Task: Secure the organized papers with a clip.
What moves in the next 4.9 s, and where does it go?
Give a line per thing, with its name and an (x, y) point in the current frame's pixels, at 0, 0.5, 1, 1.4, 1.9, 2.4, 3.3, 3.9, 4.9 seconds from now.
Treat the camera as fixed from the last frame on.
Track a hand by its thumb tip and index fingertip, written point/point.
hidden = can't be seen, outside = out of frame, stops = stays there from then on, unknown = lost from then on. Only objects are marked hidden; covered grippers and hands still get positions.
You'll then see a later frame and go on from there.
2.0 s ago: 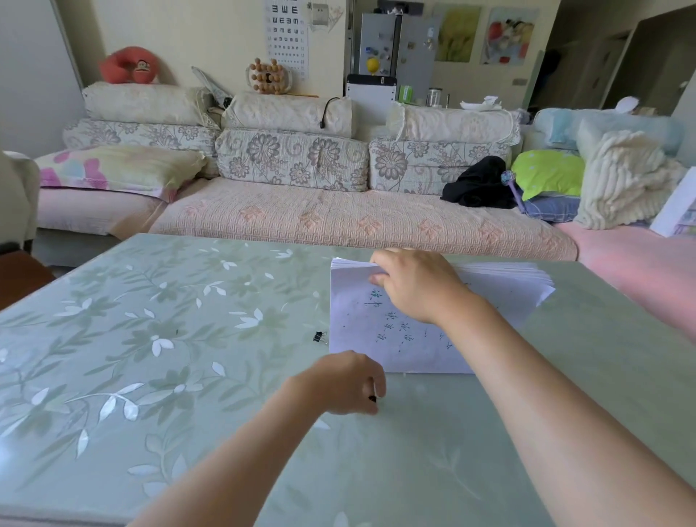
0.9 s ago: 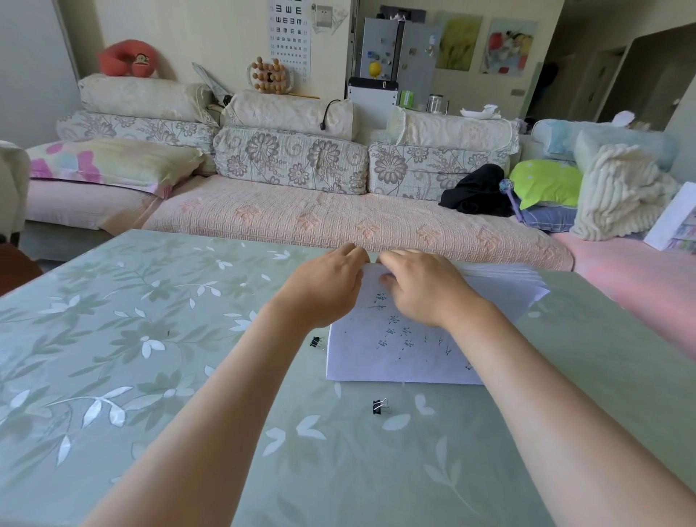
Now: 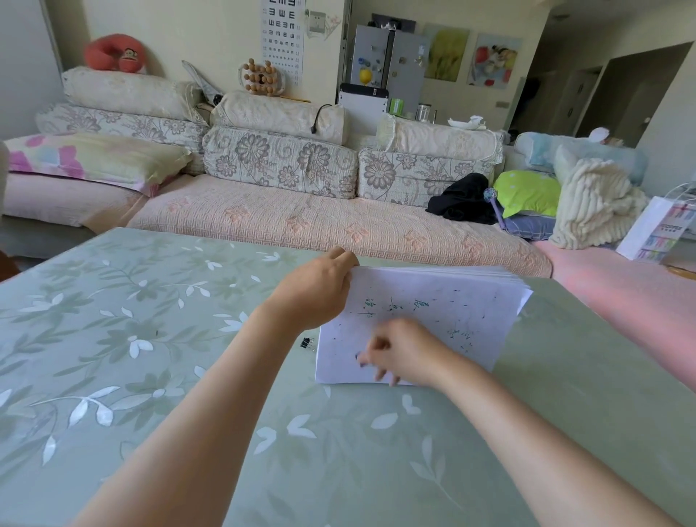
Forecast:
stack of white handwritten papers: (419, 323) (412, 326) (408, 327) (407, 329) (407, 329) (405, 328) (407, 328) (406, 328) (414, 328)
black binder clip: (360, 360) (361, 329) (363, 297) (364, 270) (365, 271) (364, 267) (366, 266) (366, 271) (371, 271)
right hand: (359, 357)/(375, 366) (367, 266)/(366, 259) (360, 262)/(353, 253) (361, 266)/(354, 262) (355, 267)/(357, 254) (361, 259)/(358, 256) (365, 255)/(362, 254) (359, 257)/(357, 262) (356, 291)/(367, 278)

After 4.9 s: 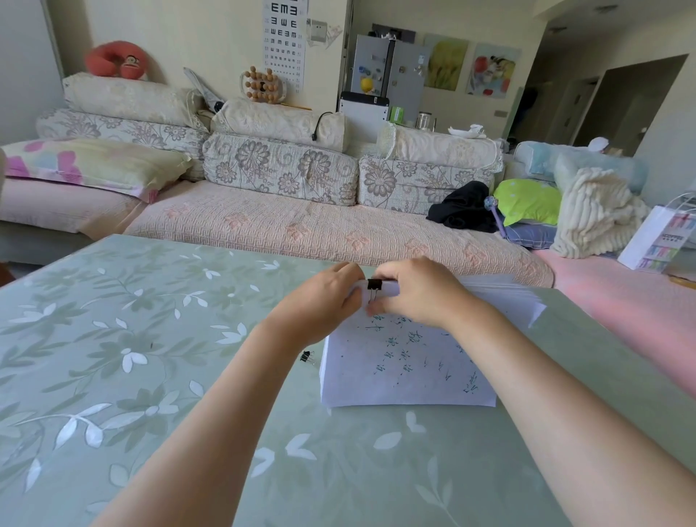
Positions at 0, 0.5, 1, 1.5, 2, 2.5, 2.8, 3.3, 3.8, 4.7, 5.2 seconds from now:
stack of white handwritten papers: (420, 344) (418, 340) (420, 343) (425, 346) (420, 350) (403, 348) (397, 352) stops
black binder clip: (375, 285) (373, 282) (370, 286) (382, 291) (360, 288) (338, 284) stops
black binder clip: (306, 356) (307, 355) (360, 416) (424, 444) (424, 444) (424, 444) (424, 444) (424, 444) (426, 442) (486, 293) (489, 294)
left hand: (360, 286)/(357, 288) (310, 365)/(318, 357) (357, 423)/(367, 424) (380, 297)/(383, 267) (388, 295)/(391, 284) (416, 300)/(425, 291) (485, 305)/(476, 291) (476, 313)/(465, 296) (465, 300)/(467, 296) (476, 298)/(475, 295) (481, 298)/(483, 287)
right hand: (359, 305)/(371, 291) (363, 295)/(383, 281) (374, 291)/(378, 286) (390, 300)/(393, 301) (467, 306)/(465, 303) (481, 320)/(476, 304) (478, 320)/(482, 306) (507, 331)/(518, 334) (426, 436)/(427, 436) (490, 296)/(491, 289) (490, 290)/(487, 284)

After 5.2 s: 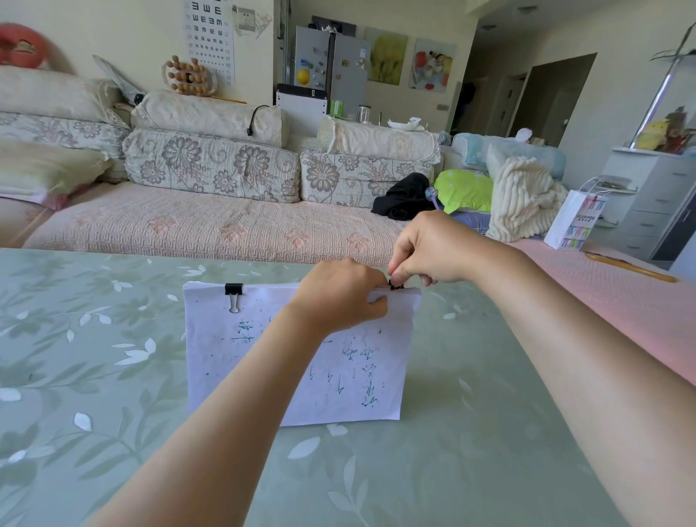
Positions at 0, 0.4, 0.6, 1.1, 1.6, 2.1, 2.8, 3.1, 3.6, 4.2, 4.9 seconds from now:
stack of white handwritten papers: (302, 354) (301, 355) (303, 357) (303, 355) (303, 368) (302, 366) (302, 361) (307, 364) (310, 366) (313, 372) (313, 299)
black binder clip: (234, 290) (234, 290) (235, 290) (235, 291) (236, 298) (235, 297) (236, 296) (239, 296) (241, 295) (242, 299) (233, 371)
black binder clip: (396, 286) (394, 290) (396, 291) (395, 289) (394, 290) (393, 286) (395, 290) (399, 293) (401, 295) (402, 297) (342, 189)
left hand: (386, 291)/(391, 279) (385, 287)/(383, 284) (385, 284)/(384, 283) (388, 284)/(386, 280) (384, 285)/(379, 285) (383, 280)/(372, 286) (390, 278)/(376, 279) (392, 283)/(382, 289) (396, 288)/(385, 290) (394, 293)/(384, 294) (296, 270)/(291, 258)
right hand: (395, 282)/(391, 276) (392, 288)/(390, 283) (392, 288)/(392, 282) (392, 283)/(389, 278) (388, 287)/(387, 280) (387, 279)/(388, 274) (386, 284)/(386, 276) (396, 281)/(395, 280) (398, 268)/(397, 283) (388, 320)/(386, 304) (366, 296)/(420, 299)

